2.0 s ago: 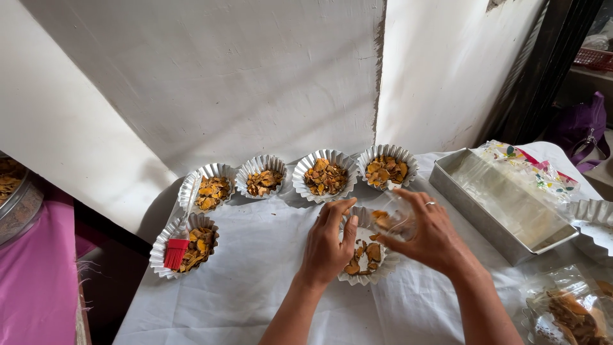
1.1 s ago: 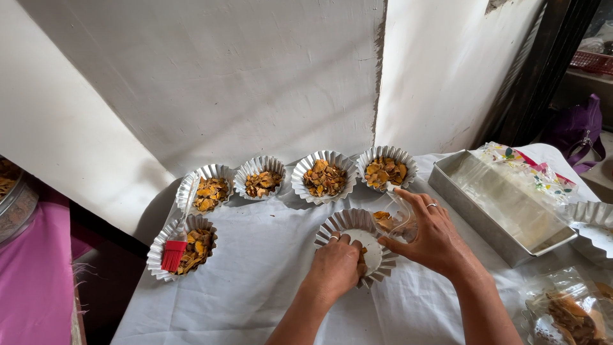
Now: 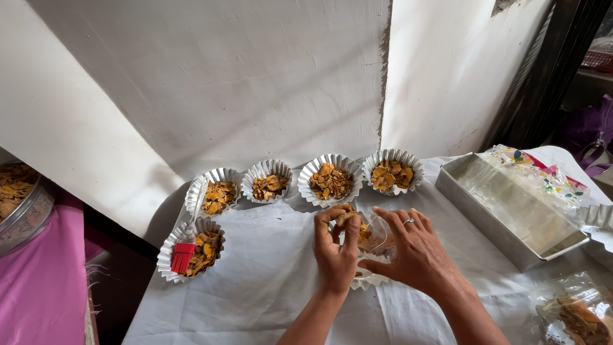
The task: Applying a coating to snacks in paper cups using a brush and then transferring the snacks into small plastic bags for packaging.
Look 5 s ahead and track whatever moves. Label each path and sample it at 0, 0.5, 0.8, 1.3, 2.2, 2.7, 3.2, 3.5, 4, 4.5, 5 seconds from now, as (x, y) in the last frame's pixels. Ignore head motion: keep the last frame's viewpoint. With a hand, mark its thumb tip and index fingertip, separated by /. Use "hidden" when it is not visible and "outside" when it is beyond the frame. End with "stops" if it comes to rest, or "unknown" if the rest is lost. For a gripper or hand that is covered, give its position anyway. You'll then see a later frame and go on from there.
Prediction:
small clear plastic bag: (375, 236) (388, 230) (397, 220) (397, 222) (396, 225) (386, 235) (392, 228) stops
handful of orange chips: (347, 220) (370, 221) hidden hidden hidden hidden hidden hidden hidden hidden hidden
left hand: (356, 220)/(345, 215) (376, 235)/(377, 210) (338, 243)/(356, 227) (340, 262)/(345, 249) (359, 273)/(361, 267) (356, 223)/(353, 218) (352, 234)/(352, 225) (343, 270)/(350, 265) (353, 240)/(354, 239) (355, 232)/(353, 231) (356, 228)/(355, 232)
right hand: (360, 268)/(376, 210) (373, 253)/(389, 200) (382, 245)/(402, 193) (381, 247)/(400, 194) (382, 250)/(398, 198) (373, 265)/(385, 204) (379, 256)/(393, 200) (379, 256)/(392, 200) (378, 259)/(391, 201) stops

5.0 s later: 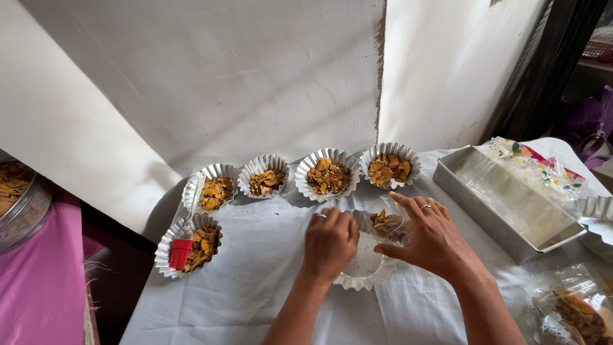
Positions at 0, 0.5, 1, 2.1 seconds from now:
small clear plastic bag: (388, 222) (387, 218) (388, 220) (402, 255)
left hand: (353, 221)/(352, 224) (382, 236)/(371, 211) (375, 234)/(369, 208) (378, 223)/(366, 181)
right hand: (378, 254)/(390, 194) (380, 243)/(396, 186) (414, 203)/(398, 200) (404, 215)/(398, 219)

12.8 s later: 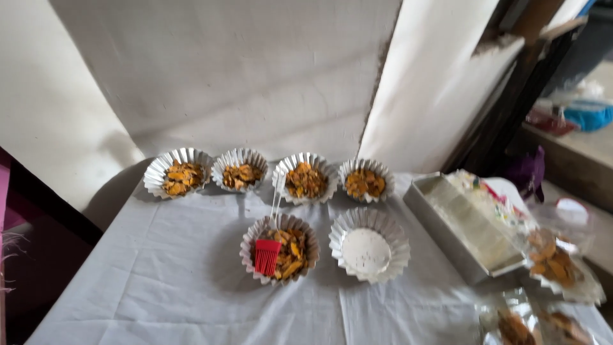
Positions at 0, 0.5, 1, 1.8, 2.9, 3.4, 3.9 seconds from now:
red silicone brush with clear handle: (269, 242) (269, 242) (269, 242) (269, 242) (284, 199) (281, 219) (267, 205)
fluted metal cup of chips: (280, 250) (280, 250) (280, 250) (307, 243) (303, 237) stops

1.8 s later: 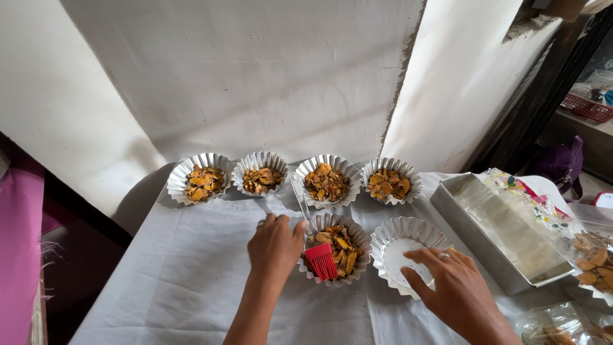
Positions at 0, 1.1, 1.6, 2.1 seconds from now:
red silicone brush with clear handle: (317, 247) (315, 214) (319, 244) (300, 224)
left hand: (302, 222)/(288, 225) (324, 228)/(322, 223) (331, 237)/(328, 230) (314, 219)/(314, 219)
right hand: (403, 271)/(405, 256) (362, 221)/(360, 227) (358, 227)/(361, 236) (393, 225)/(400, 226)

